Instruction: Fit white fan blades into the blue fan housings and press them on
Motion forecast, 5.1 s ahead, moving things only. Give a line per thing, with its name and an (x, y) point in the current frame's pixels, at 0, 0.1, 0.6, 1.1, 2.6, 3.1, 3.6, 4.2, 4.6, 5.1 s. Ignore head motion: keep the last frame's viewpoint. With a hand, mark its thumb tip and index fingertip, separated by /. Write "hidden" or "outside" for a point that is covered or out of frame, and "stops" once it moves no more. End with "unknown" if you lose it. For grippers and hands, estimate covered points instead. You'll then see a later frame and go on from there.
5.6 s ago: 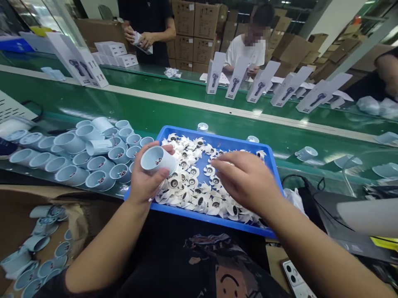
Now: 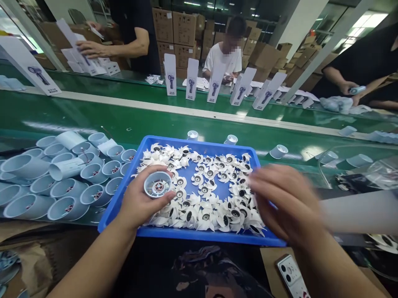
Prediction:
light blue fan housing: (158, 185) (162, 187) (158, 184) (174, 208) (161, 132) stops
light blue fan housing: hidden hidden hidden hidden hidden (95, 128) (136, 176) (252, 238) (245, 228) (173, 188)
white fan blade: hidden hidden (211, 164) (173, 210) hidden hidden hidden hidden hidden hidden
white tapered press tool: (362, 213) (362, 213) (362, 213) (362, 213) (362, 213) (362, 213) (384, 202) outside (392, 188) (380, 218)
left hand: (177, 189)/(167, 171) (177, 193)/(169, 175) (168, 192)/(159, 167) (182, 217)/(182, 195) (123, 131)/(120, 126) (102, 136)/(90, 125) (120, 182)/(141, 149) (268, 248)/(265, 232) (252, 251)/(246, 200) (185, 196)/(178, 177)

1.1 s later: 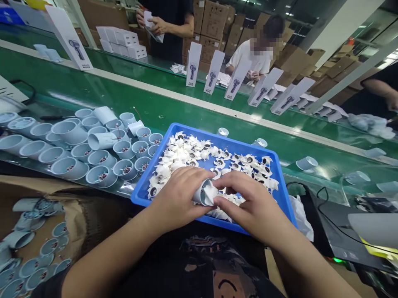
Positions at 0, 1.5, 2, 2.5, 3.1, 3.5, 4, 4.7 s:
light blue fan housing: (203, 192) (189, 120) stops
light blue fan housing: hidden hidden (132, 105) (196, 152) (287, 230) (276, 221) (201, 174) (202, 180)
white tapered press tool: (375, 229) (375, 229) (375, 229) outside outside outside outside hidden
left hand: (214, 200)/(216, 180) (154, 113)/(150, 108) (137, 115)/(127, 102) (195, 152)/(197, 129) (301, 242)/(301, 227) (281, 242)/(279, 196) (212, 183)/(205, 165) (211, 197)/(205, 168)

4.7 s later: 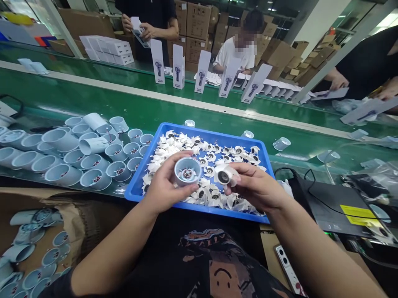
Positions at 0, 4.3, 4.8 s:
light blue fan housing: (187, 171) (186, 123) (186, 123)
light blue fan housing: hidden (246, 201) (163, 160)
white tapered press tool: hidden outside (362, 202)
left hand: (197, 186)/(190, 160) (255, 217)/(255, 187) (180, 162)/(168, 149)

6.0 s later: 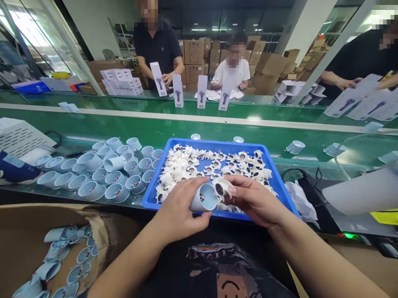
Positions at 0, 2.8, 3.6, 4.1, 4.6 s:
light blue fan housing: (204, 198) (188, 132) stops
light blue fan housing: hidden (201, 165) (253, 190) (187, 167) (186, 171)
white tapered press tool: (362, 192) (356, 160) (353, 141) (356, 174) hidden
left hand: (206, 209)/(210, 180) (208, 172)/(211, 149) (259, 202)/(255, 165) (199, 169)/(191, 156) (196, 173)/(190, 160)
right hand: (226, 190)/(218, 190) outside/(369, 112) outside/(380, 93) (232, 169)/(230, 164) (229, 179)/(231, 175)

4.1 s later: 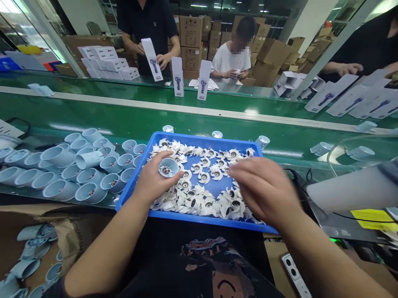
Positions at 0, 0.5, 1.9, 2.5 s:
light blue fan housing: (168, 168) (168, 172) (183, 206) (174, 193)
white fan blade: hidden hidden (192, 209) (175, 192)
left hand: (181, 171)/(173, 155) (177, 176)/(172, 160) (191, 215)/(198, 191) (186, 205)/(185, 172)
right hand: (218, 171)/(217, 165) (216, 179)/(219, 175) (198, 214)/(193, 204) (224, 254)/(208, 241)

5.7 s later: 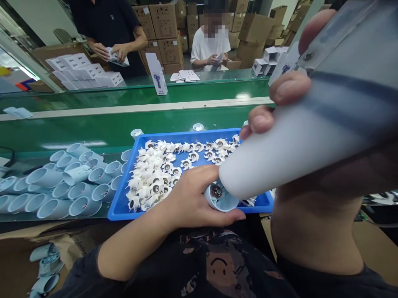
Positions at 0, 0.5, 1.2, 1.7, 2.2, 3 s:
light blue fan housing: (221, 195) (212, 185) (150, 171) (147, 173) (148, 172) (174, 196)
white tapered press tool: hidden (308, 113) hidden hidden (273, 162) hidden
left hand: (249, 215)/(235, 186) (223, 200)/(218, 166) (163, 172)/(155, 162) (160, 175)/(150, 161) (160, 176)/(148, 159) (179, 198)/(181, 179)

